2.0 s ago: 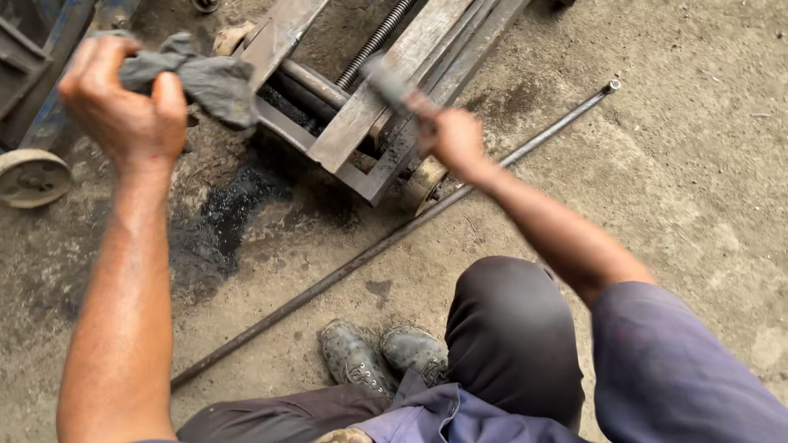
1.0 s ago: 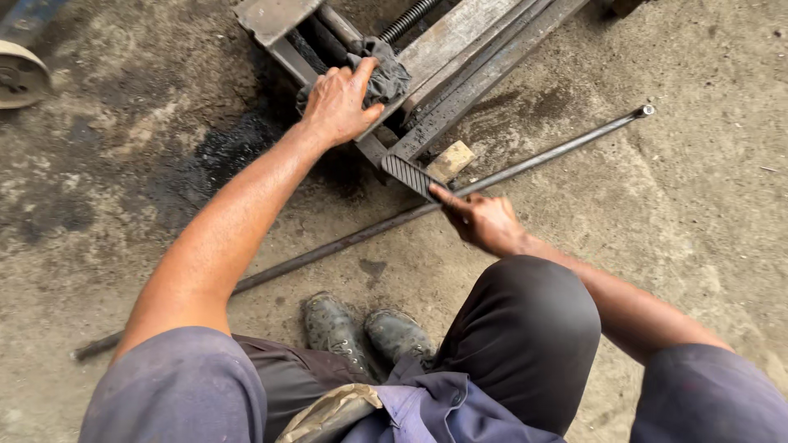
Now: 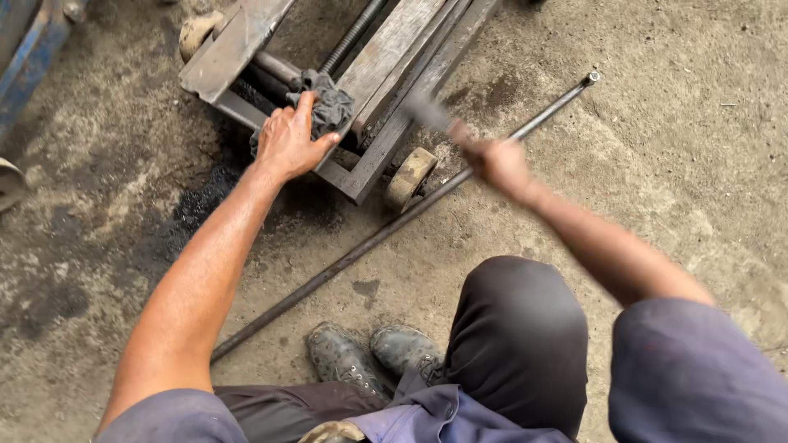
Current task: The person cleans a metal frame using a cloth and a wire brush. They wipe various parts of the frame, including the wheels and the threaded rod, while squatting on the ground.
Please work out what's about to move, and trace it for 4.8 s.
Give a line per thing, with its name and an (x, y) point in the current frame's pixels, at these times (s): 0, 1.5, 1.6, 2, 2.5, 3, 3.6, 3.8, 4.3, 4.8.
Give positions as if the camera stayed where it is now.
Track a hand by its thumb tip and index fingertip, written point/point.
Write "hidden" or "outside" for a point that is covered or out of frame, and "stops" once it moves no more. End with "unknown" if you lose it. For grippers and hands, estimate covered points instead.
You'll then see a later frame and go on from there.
gray cloth rag: (320, 103) (321, 96) (324, 94) (334, 95) (331, 102) (325, 114) (316, 124) (312, 121) (303, 126) (312, 124)
wire brush: (435, 117) (485, 103) (471, 109) (471, 105) (454, 123) (420, 137) (529, 12) (494, 68) (496, 18) (493, 12)
left hand: (337, 138)/(311, 96) (334, 128)/(310, 93) (339, 129)/(312, 93) (351, 145)/(323, 94) (349, 152)/(323, 96) (338, 154)/(314, 106) (325, 143)/(303, 117) (322, 142)/(300, 118) (316, 145)/(285, 122) (324, 142)/(296, 118)
right hand: (460, 145)/(466, 147) (488, 126)/(486, 107) (485, 139)/(481, 116) (491, 136)/(489, 109) (474, 157)/(467, 131) (464, 157)/(441, 136) (539, 49)/(536, 26) (518, 99)/(516, 70) (530, 17)/(526, 4) outside

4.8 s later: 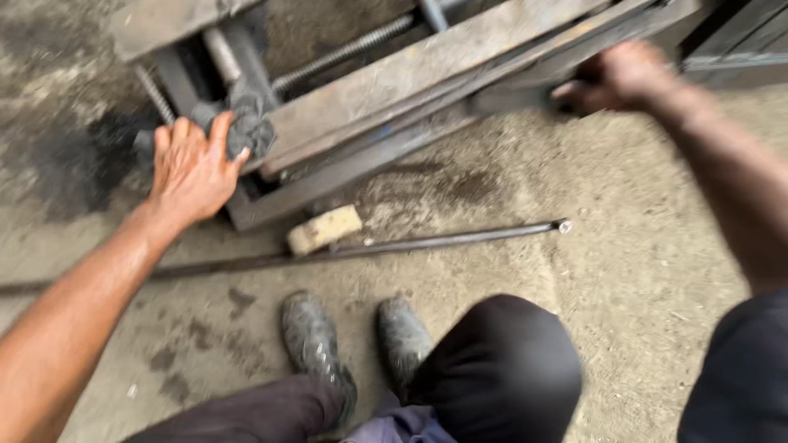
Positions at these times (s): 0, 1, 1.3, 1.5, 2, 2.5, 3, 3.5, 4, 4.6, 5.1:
gray cloth rag: (243, 130) (245, 118) (247, 110) (252, 103) (228, 108) (242, 113) (236, 112) (232, 111) (231, 105) (232, 111) (232, 112)
wire brush: (517, 98) (411, 139) (533, 85) (412, 121) (536, 77) (435, 119) (393, 141) (555, 95) (361, 174) (556, 74) (494, 97)
left hand: (247, 155)/(227, 115) (259, 149)/(237, 106) (265, 139)/(239, 101) (272, 131)/(246, 89) (267, 144)/(238, 108) (258, 145)/(228, 105) (246, 144)/(221, 101) (245, 144)/(219, 103) (243, 141)/(216, 98) (243, 143)/(216, 101) (243, 148)/(216, 106)
right hand: (562, 98)/(582, 93) (463, 137)/(491, 133) (530, 110)/(555, 109) (442, 123)/(468, 118) (556, 94)/(579, 84) (465, 125)/(490, 111) (443, 144)/(455, 143) (560, 134)/(567, 151) (392, 186)/(408, 212) (613, 133)/(628, 102) (541, 116)/(552, 121)

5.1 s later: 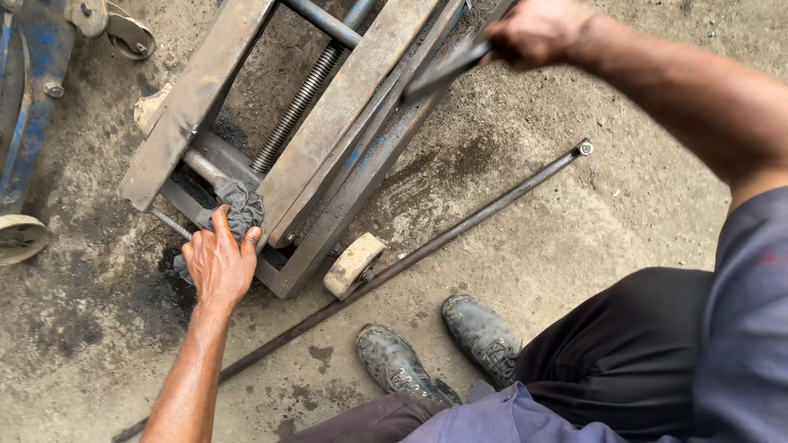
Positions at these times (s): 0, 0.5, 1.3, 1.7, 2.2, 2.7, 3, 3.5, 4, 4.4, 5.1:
gray cloth rag: (236, 207) (236, 206) (237, 201) (239, 200) (231, 206) (215, 125) (313, 103) (323, 108) stops
wire brush: (446, 69) (481, 26) (433, 94) (421, 107) (411, 110) outside outside (497, 16) outside outside (482, 24)
left hand: (258, 231)/(224, 208) (256, 230)/(222, 208) (259, 223)/(224, 200) (265, 222)/(229, 202) (253, 227)/(218, 203) (240, 145)/(204, 120) (330, 109)/(302, 89) (336, 123)/(311, 98) (340, 126)/(314, 99) (339, 124)/(314, 98) (337, 118)/(312, 96)
right hand: (498, 60)/(514, 58) (549, 32)/(563, 33) (467, 92)/(494, 79) (448, 110)/(463, 93) (455, 102)/(482, 100) outside/(546, 35) (521, 9)/outside (502, 47)/(519, 12) (527, 16)/outside outside (481, 61)/(496, 25)

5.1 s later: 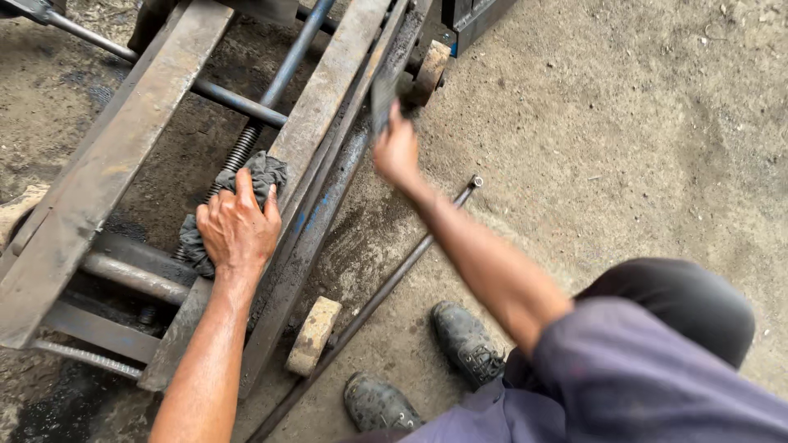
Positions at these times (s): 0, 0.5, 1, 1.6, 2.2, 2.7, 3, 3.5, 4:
wire brush: (383, 101) (383, 93) (401, 144) (389, 124) (374, 149) (388, 116) (358, 170) (373, 167) (394, 166)
left hand: (271, 190)/(241, 172) (268, 189)/(239, 173) (263, 190)/(232, 172) (256, 196)/(226, 177) (254, 194)/(223, 176) (254, 191)/(223, 175) (255, 190)/(224, 173) (262, 183)/(232, 169) (271, 175)/(241, 170)
right hand: (389, 128)/(393, 102) (385, 127)/(394, 91) (395, 174)/(407, 159) (388, 138)/(375, 151) (373, 166)/(360, 168) (385, 137)/(367, 144) (368, 191)/(351, 194) (362, 194)/(376, 176) (383, 181)/(392, 163)

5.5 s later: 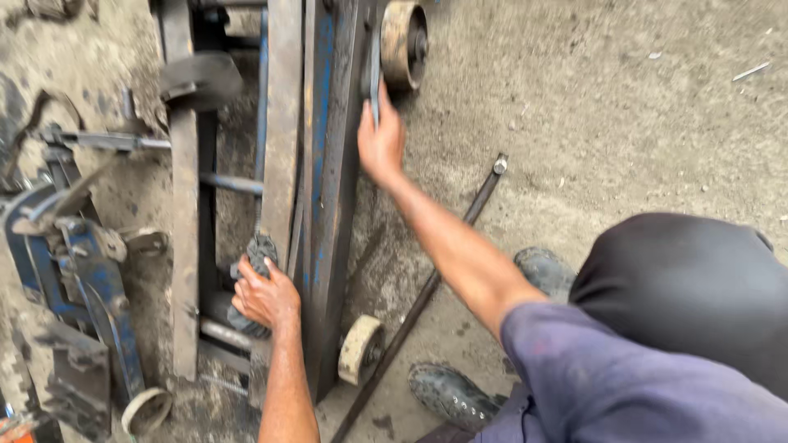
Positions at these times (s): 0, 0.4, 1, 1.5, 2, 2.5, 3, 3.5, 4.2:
gray cloth rag: (257, 261) (255, 259) (260, 257) (260, 259) (260, 257) (261, 257) (264, 251) stops
wire brush: (373, 76) (374, 67) (365, 87) (374, 35) (371, 49) (374, 108) (368, 159) (363, 164) (361, 190)
right hand: (367, 110)/(381, 83) (369, 98)/(382, 70) (360, 118)/(377, 83) (365, 56)/(381, 28) (362, 79)/(374, 55) (370, 149)/(378, 125) (358, 179)/(367, 157) (353, 194)/(362, 173) (349, 203)/(359, 182)

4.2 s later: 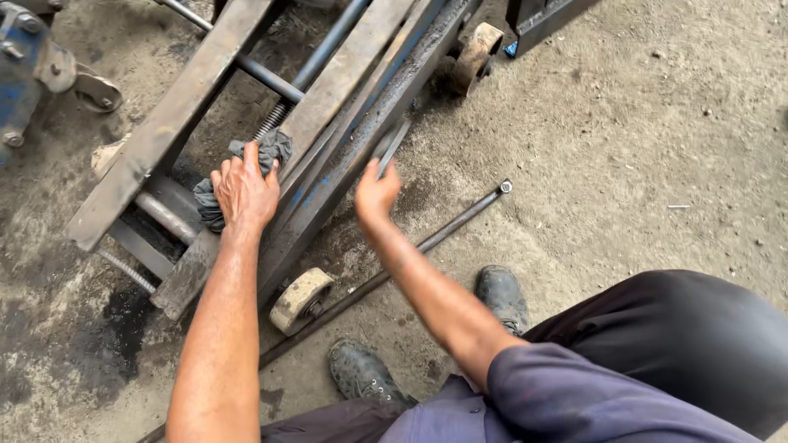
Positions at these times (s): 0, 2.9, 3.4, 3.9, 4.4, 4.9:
gray cloth rag: (265, 151) (58, 391) outside outside (108, 298) (156, 295)
wire brush: (392, 146) hidden (224, 145) (246, 59) (248, 179) (289, 235)
wheeled metal jack frame: (283, 117) (210, 225) (157, 310) (91, 340) stops
left hand: (278, 162)/(255, 145) (69, 397)/(44, 406) outside outside (106, 311)/(68, 307) (186, 309)/(156, 294)
right hand: (377, 150)/(391, 140) (327, 81)/(339, 75) (247, 162)/(263, 156) (262, 97)/(271, 100) (280, 181)/(283, 173) (330, 218)/(306, 218)

